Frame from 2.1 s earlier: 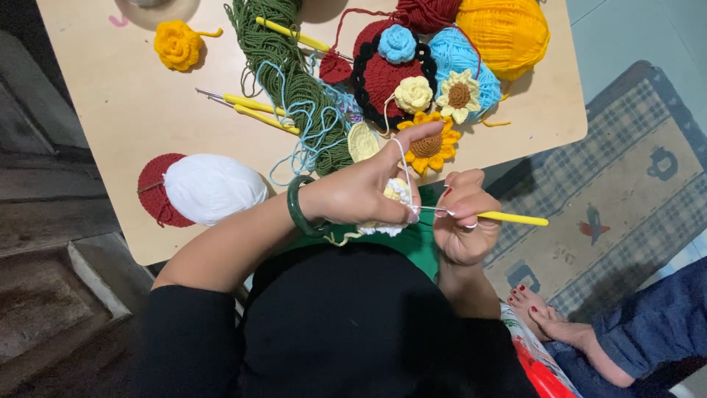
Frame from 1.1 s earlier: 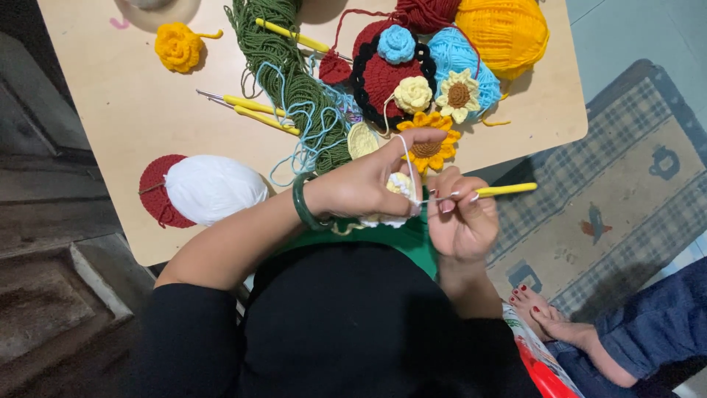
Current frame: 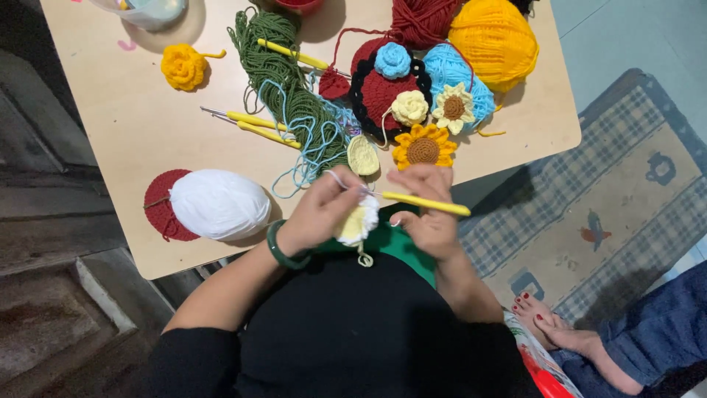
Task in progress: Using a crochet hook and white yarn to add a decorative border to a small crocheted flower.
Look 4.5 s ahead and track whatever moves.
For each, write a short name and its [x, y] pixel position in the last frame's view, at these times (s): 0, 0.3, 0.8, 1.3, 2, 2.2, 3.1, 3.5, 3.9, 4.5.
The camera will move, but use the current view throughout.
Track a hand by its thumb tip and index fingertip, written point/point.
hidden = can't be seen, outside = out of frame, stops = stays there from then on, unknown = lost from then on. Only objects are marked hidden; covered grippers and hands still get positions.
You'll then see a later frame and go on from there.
yellow-handled crochet hook: [411, 200] [362, 139] [294, 93] [291, 90] [295, 99] [296, 103] [327, 134] [333, 134] [374, 167] [367, 165]
pale yellow crochet flower with white border: [358, 219] [333, 192] [296, 166] [296, 162] [299, 165] [301, 166] [311, 178] [314, 179] [326, 188] [324, 191]
light blue crocheted rose: [392, 60] [392, 60] [392, 60] [386, 73] [397, 49] [380, 71] [338, 126] [331, 128] [332, 140] [329, 140]
left hand: [359, 188]/[364, 188] [321, 158]/[328, 162] [277, 138]/[273, 142] [279, 138]/[276, 138] [281, 141]/[278, 142] [281, 141]/[281, 144] [293, 144]/[297, 146] [299, 145]/[303, 148] [319, 154]/[319, 156] [318, 150]/[320, 155]
right hand: [384, 223]/[389, 175] [386, 147]/[411, 111] [409, 89]/[408, 80] [376, 87]/[401, 69] [392, 68]/[412, 29] [385, 81]/[385, 47] [342, 134]/[344, 100] [342, 133]/[360, 80] [339, 143]/[347, 92] [340, 143]/[366, 84]

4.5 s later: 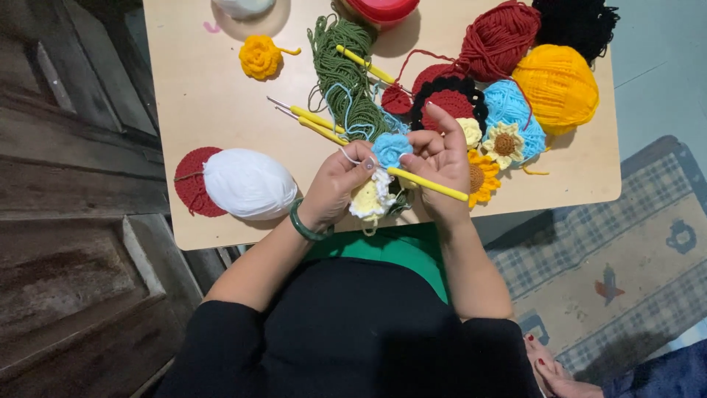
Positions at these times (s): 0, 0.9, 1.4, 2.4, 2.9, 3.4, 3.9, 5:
yellow-handled crochet hook: [418, 180] [399, 159] [399, 152] [397, 152] [397, 152] [398, 148] [383, 135] [458, 209]
pale yellow crochet flower with white border: [371, 197] [365, 188] [363, 184] [363, 188] [363, 186] [362, 184] [349, 177] [399, 208]
light blue crocheted rose: [391, 150] [460, 90] stops
cream crocheted rose: [469, 134] [469, 134] [470, 133] [537, 104] [497, 111] [451, 116] [456, 111] [457, 111]
left hand: [373, 157]/[373, 163] [363, 155]/[368, 154] [360, 148]/[367, 148] [360, 155]/[370, 150] [358, 153]/[368, 152] [359, 155]/[366, 150] [340, 144]/[350, 140] [411, 205]/[406, 145]
right hand: [399, 155]/[434, 104] [476, 86]/[480, 62] [473, 139]/[482, 125] [563, 92]/[532, 78] [492, 112]/[541, 65] [450, 118]/[497, 59] [463, 106]/[497, 55] [434, 201]/[443, 194]

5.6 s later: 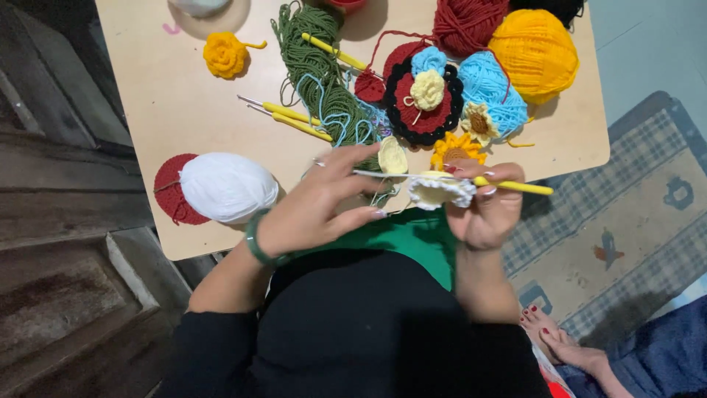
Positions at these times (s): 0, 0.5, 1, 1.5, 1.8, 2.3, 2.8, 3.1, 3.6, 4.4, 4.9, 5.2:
yellow-handled crochet hook: [500, 185] [496, 185] [483, 209] [478, 236] [483, 218] [492, 216] [486, 200] [444, 230] [491, 220] [450, 233] [494, 221] [501, 219]
pale yellow crochet flower with white border: [441, 190] [434, 218] [422, 199] [420, 222] [414, 219] [405, 215] [403, 210] [415, 214] [407, 218] [414, 215] [404, 222] [400, 223]
left hand: [380, 213]/[383, 191] [397, 213]/[400, 166] [431, 208]/[441, 155] [442, 212]/[449, 157] [436, 209]/[438, 150] [428, 208]/[438, 148] [427, 202]/[442, 154] [436, 203]/[445, 150] [430, 204]/[446, 156] [435, 206]/[445, 147] [426, 208]/[446, 159] [425, 213]/[450, 164]
right hand: [492, 186]/[491, 179] [482, 191]/[481, 184] [460, 204]/[461, 200] [449, 231]/[451, 233] [464, 221]/[466, 218] [476, 217]/[476, 218] [479, 204]/[476, 200] [418, 229]/[427, 228] [475, 219]/[475, 218] [430, 223]/[433, 227] [477, 220]/[479, 218] [485, 219]/[485, 222]

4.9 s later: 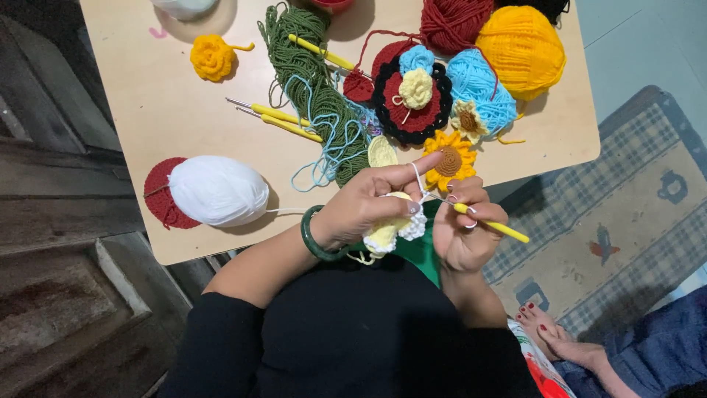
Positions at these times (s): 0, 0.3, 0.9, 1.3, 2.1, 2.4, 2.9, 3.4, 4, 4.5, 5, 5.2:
yellow-handled crochet hook: [484, 220] [490, 217] [462, 235] [483, 208] [471, 195] [467, 198] [461, 197] [489, 186] [511, 210] [496, 232] [476, 246] [469, 251]
pale yellow crochet flower with white border: [393, 222] [389, 223] [404, 220] [416, 210] [418, 203] [414, 202] [411, 200] [406, 196] [402, 195] stops
left hand: [415, 208]/[434, 158] [414, 213]/[437, 164] [429, 213]/[445, 159] [411, 191]/[435, 159] [428, 191]/[421, 130] [429, 190]/[415, 129] [425, 192]/[408, 126] [418, 194]/[414, 121] [415, 197]/[423, 134] [411, 193]/[420, 142] [411, 187]/[417, 140] [421, 195]/[419, 143]
right hand: [467, 219]/[468, 217] [474, 218]/[474, 221] [441, 231]/[438, 225] [472, 209]/[468, 203] [452, 184]/[453, 185] [446, 184]/[449, 184] [421, 177]/[443, 183] [476, 188]/[468, 183] [485, 207]/[476, 207] [455, 220]/[452, 211] [443, 220]/[444, 216] [443, 229]/[444, 224]

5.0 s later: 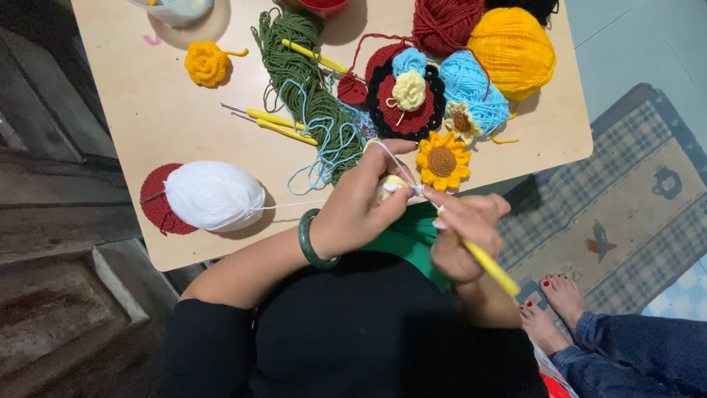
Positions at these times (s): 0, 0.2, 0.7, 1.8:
yellow-handled crochet hook: [472, 245] [464, 251] [458, 245] [490, 246]
pale yellow crochet flower with white border: [394, 191] [397, 193] [397, 193] [408, 213]
left hand: [406, 189]/[410, 142] [415, 197]/[412, 145] [415, 196]/[404, 138] [421, 219]/[435, 134]
right hand: [439, 221]/[439, 217] [438, 229]/[440, 225] [428, 229]/[435, 224] [468, 242]/[469, 237]

